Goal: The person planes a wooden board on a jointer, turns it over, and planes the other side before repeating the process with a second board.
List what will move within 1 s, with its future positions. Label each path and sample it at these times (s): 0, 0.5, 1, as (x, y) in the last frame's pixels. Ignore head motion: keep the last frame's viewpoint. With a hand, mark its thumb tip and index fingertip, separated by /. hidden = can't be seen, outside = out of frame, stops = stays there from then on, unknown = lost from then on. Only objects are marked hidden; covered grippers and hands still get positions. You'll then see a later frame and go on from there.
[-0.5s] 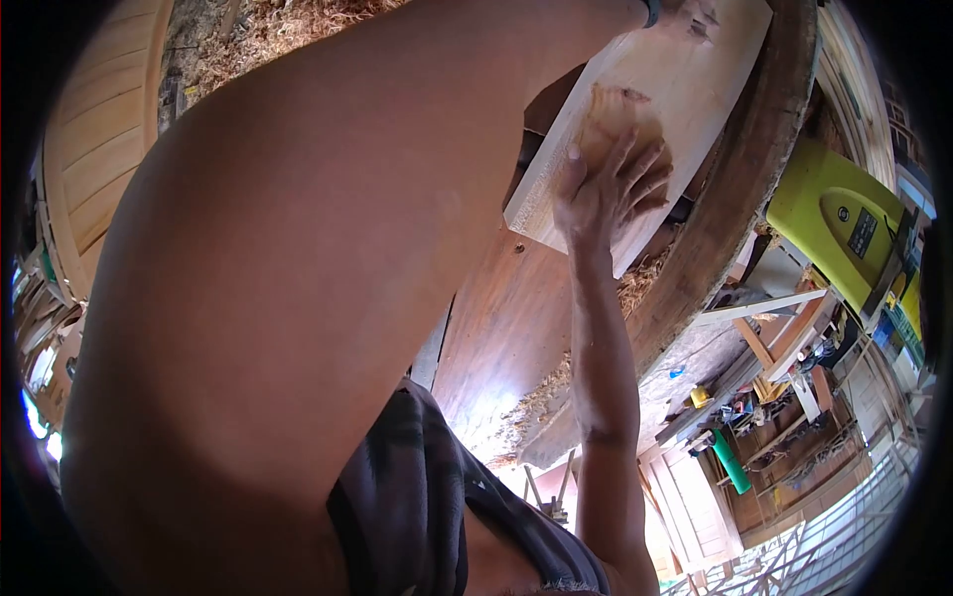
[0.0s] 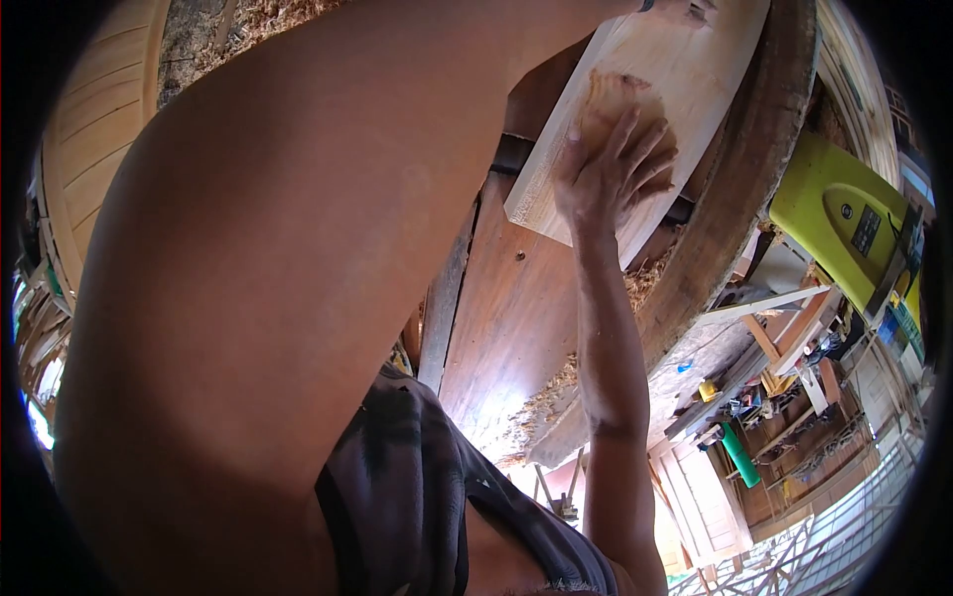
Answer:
light wooden board: (643, 107) (645, 87) (646, 75)
right hand: (569, 134)/(636, 106) (571, 111)/(638, 86) (572, 91)/(640, 70)

